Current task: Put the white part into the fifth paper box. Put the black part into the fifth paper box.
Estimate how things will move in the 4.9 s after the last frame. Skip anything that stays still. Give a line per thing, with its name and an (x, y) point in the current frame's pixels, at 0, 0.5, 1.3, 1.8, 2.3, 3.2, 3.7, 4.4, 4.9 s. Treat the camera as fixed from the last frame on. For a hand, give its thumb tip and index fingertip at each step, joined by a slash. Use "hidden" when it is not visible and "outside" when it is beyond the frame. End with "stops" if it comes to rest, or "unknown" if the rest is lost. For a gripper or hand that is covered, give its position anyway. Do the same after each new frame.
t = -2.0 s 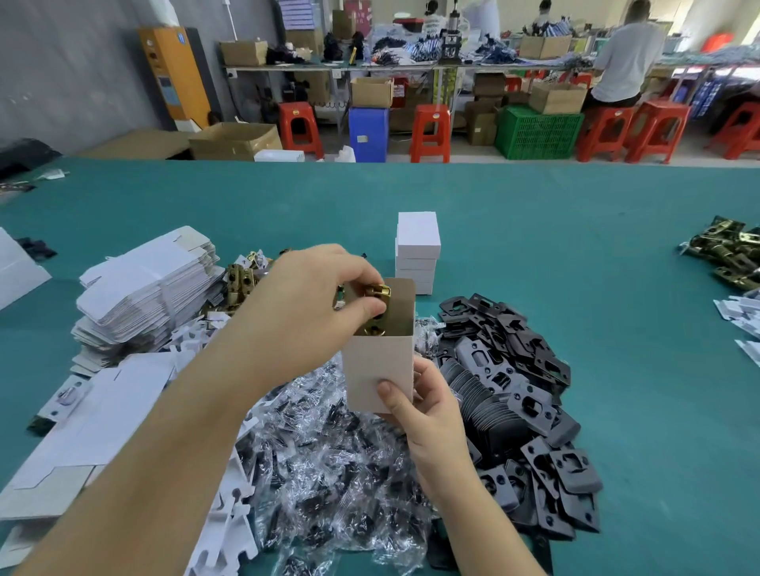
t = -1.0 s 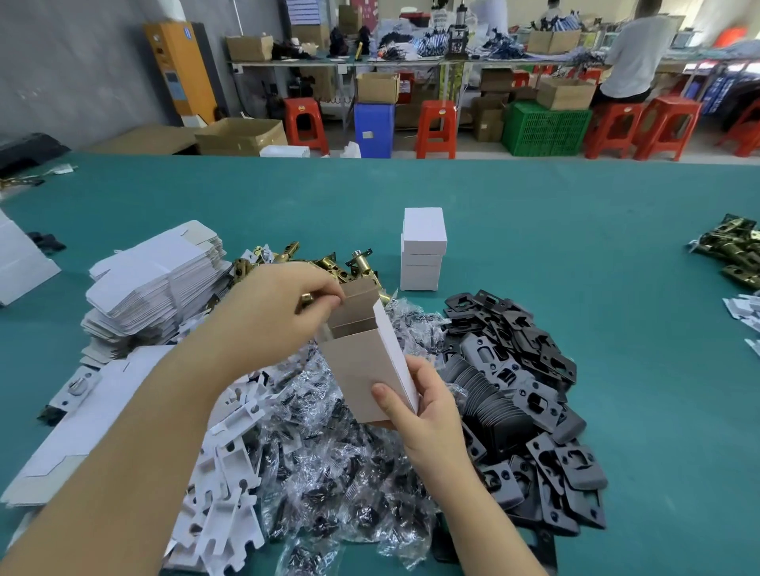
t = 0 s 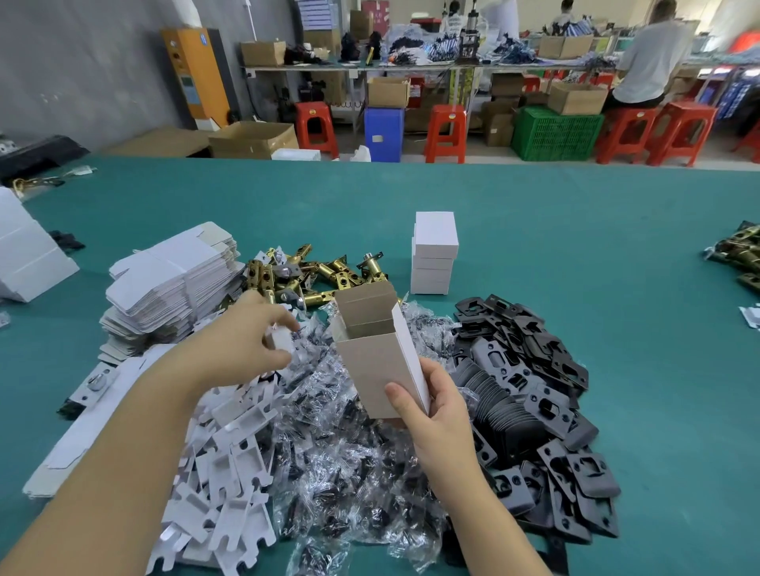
white paper box: (380, 360) (395, 354) (390, 356) (389, 357) (385, 364) (369, 349) (384, 362) stops
white plastic part: (280, 340) (346, 291) (363, 300) (389, 302) (389, 324) hidden hidden hidden hidden
black metal plate: hidden hidden hidden hidden hidden hidden hidden (414, 263) (372, 287)
left hand: (292, 351)/(298, 331) (370, 313)/(370, 284) (345, 288)/(369, 270) (378, 299)/(373, 300) (381, 303)/(383, 312) (503, 345)/(523, 349) unknown
right hand: (385, 387)/(398, 361) (396, 379)/(407, 353) (396, 382)/(403, 356) (394, 383)/(401, 357) (386, 385)/(394, 356) (386, 406)/(385, 379) (406, 403)/(405, 370) (393, 377)/(393, 358) (389, 379)/(390, 359)

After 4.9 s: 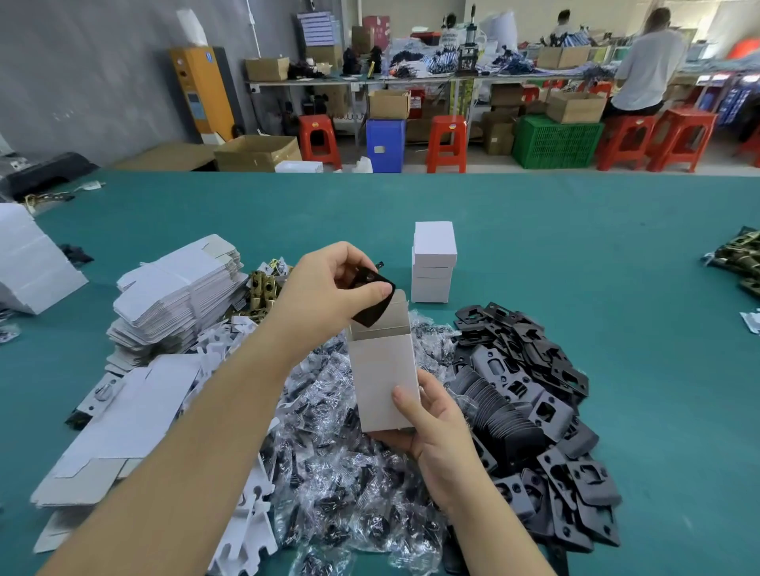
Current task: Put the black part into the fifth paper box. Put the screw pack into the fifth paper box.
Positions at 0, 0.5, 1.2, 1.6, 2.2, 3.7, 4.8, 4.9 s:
white paper box: (384, 373) (384, 372) (384, 373) (386, 375) (391, 374) (421, 355) (397, 369) (396, 369)
black metal plate: (370, 297) (372, 293) (370, 302) (386, 321) hidden hidden hidden hidden
left hand: (384, 289)/(373, 278) (350, 282)/(368, 284) (363, 283)/(373, 290) (380, 305)/(398, 304) (388, 318)/(413, 334) (338, 382)/(337, 378) (407, 300)/(412, 301) (409, 303)/(416, 306)
right hand: (388, 387)/(389, 368) (389, 388)/(390, 368) (389, 388)/(389, 368) (389, 385)/(391, 366) (392, 386)/(393, 367) (424, 375)/(422, 355) (400, 383)/(404, 358) (400, 384)/(403, 358)

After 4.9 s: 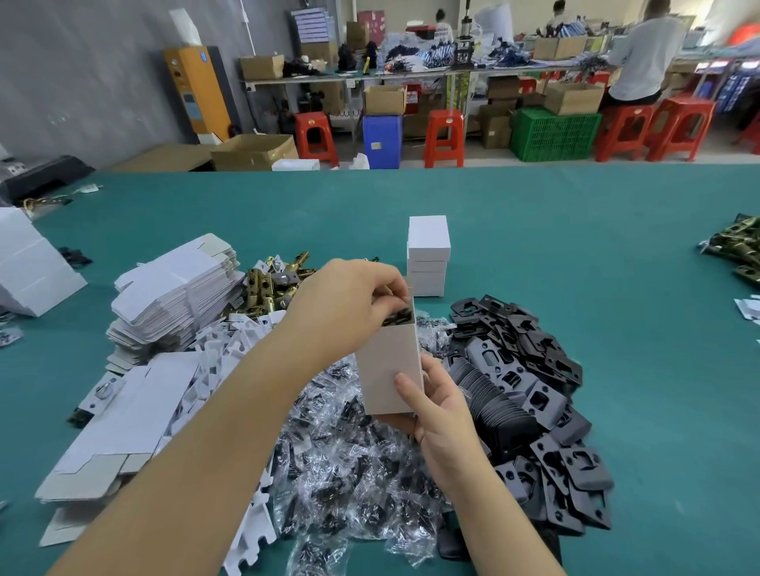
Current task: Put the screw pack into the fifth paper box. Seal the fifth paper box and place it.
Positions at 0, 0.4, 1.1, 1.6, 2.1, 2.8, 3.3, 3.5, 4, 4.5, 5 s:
white paper box: (389, 361) (389, 361) (389, 358) (393, 357) (391, 359) (388, 360) (389, 361) (388, 369) (390, 375) stops
clear bag of screws: (398, 315) (403, 318) (388, 315) (391, 313) (398, 323) (392, 328) (394, 339) (395, 343) (397, 353) (392, 350) (390, 356)
left hand: (400, 295)/(407, 298) (402, 302)/(411, 306) (365, 282)/(381, 279) (375, 336)/(386, 292) (381, 333)/(390, 329) (380, 318)/(383, 321) (379, 349)/(384, 338) (384, 358)/(389, 349) (384, 367)/(392, 346) (353, 327)/(370, 318) (372, 345)/(381, 330)
right hand: (394, 376)/(396, 351) (393, 376)/(396, 353) (394, 376)/(395, 351) (396, 374)/(396, 350) (391, 376)/(397, 349) (387, 380)/(395, 350) (397, 374)/(414, 336) (407, 372)/(429, 324) (412, 376)/(404, 343) stops

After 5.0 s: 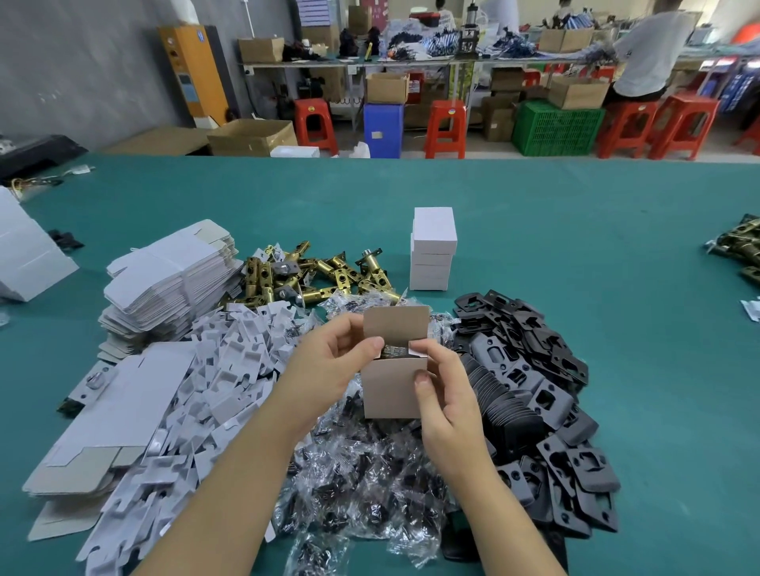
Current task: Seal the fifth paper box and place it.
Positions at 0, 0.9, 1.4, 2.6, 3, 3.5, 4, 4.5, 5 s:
left hand: (378, 340)/(387, 324) (374, 346)/(397, 337) (392, 367)/(395, 348) (397, 367)/(401, 339) (395, 363)/(404, 336) (392, 350)/(403, 328) (393, 358)/(405, 335) (394, 368)/(402, 341) (385, 366)/(391, 325)
right hand: (420, 372)/(410, 342) (417, 365)/(430, 338) (423, 370)/(414, 342) (412, 368)/(413, 348) (405, 376)/(423, 327) (404, 376)/(421, 326) (413, 374)/(415, 333) (416, 374)/(412, 353) (400, 379)/(413, 339)

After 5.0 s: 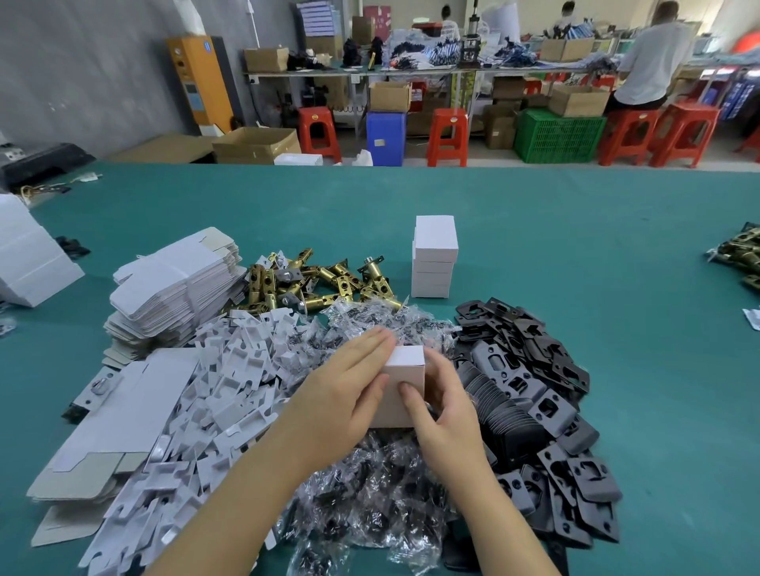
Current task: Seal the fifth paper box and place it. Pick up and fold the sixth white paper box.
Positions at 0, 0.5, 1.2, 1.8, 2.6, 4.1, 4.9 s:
white paper box: (397, 388) (436, 368) (412, 262) (437, 224) stops
white paper box: (122, 414) (122, 414) (122, 414) (122, 414) (122, 414) (122, 414) (155, 426)
left hand: (386, 374)/(393, 333) (400, 402)/(398, 369) (394, 284)/(405, 299) (417, 220)/(420, 249) (425, 225)/(425, 240) (171, 367)/(178, 367) (183, 370)/(168, 376)
right hand: (401, 387)/(414, 347) (455, 360)/(448, 355) (443, 363)/(423, 349) (442, 363)/(425, 355) (444, 365)/(425, 356) (422, 378)/(412, 366) (414, 380)/(408, 366)

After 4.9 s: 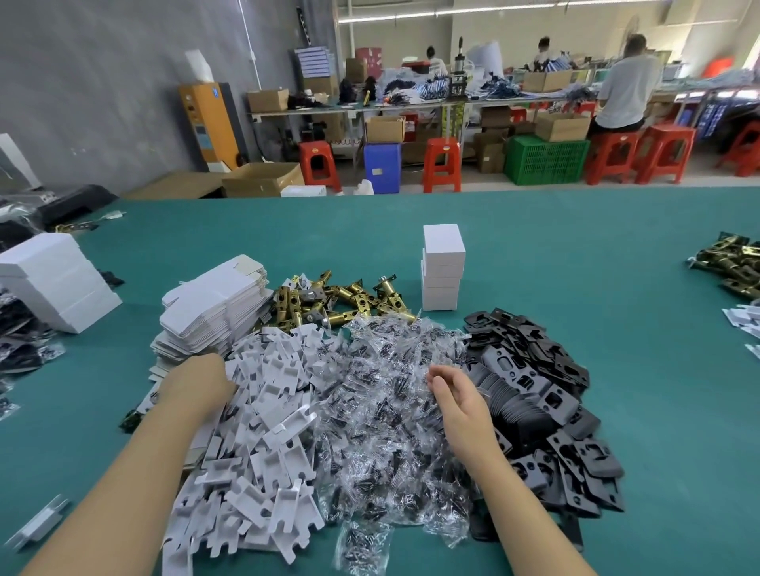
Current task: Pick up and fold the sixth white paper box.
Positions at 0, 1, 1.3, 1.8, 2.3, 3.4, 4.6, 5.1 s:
white paper box: (197, 436) (264, 317) (341, 348) (418, 392) (422, 403) (419, 408) (408, 408) (410, 418)
left hand: (225, 381)/(214, 387) (238, 327)/(248, 321) (310, 317)/(326, 304) (422, 369)/(385, 317) (418, 375)/(396, 328) (413, 363)/(388, 338) (390, 354)/(394, 347) (390, 354)/(398, 348)
right hand: (434, 379)/(428, 367) (425, 375)/(423, 366) (428, 360)/(419, 353) (436, 356)/(393, 356) (419, 363)/(386, 367) (398, 361)/(373, 365) (400, 367)/(407, 337) (409, 370)/(410, 334)

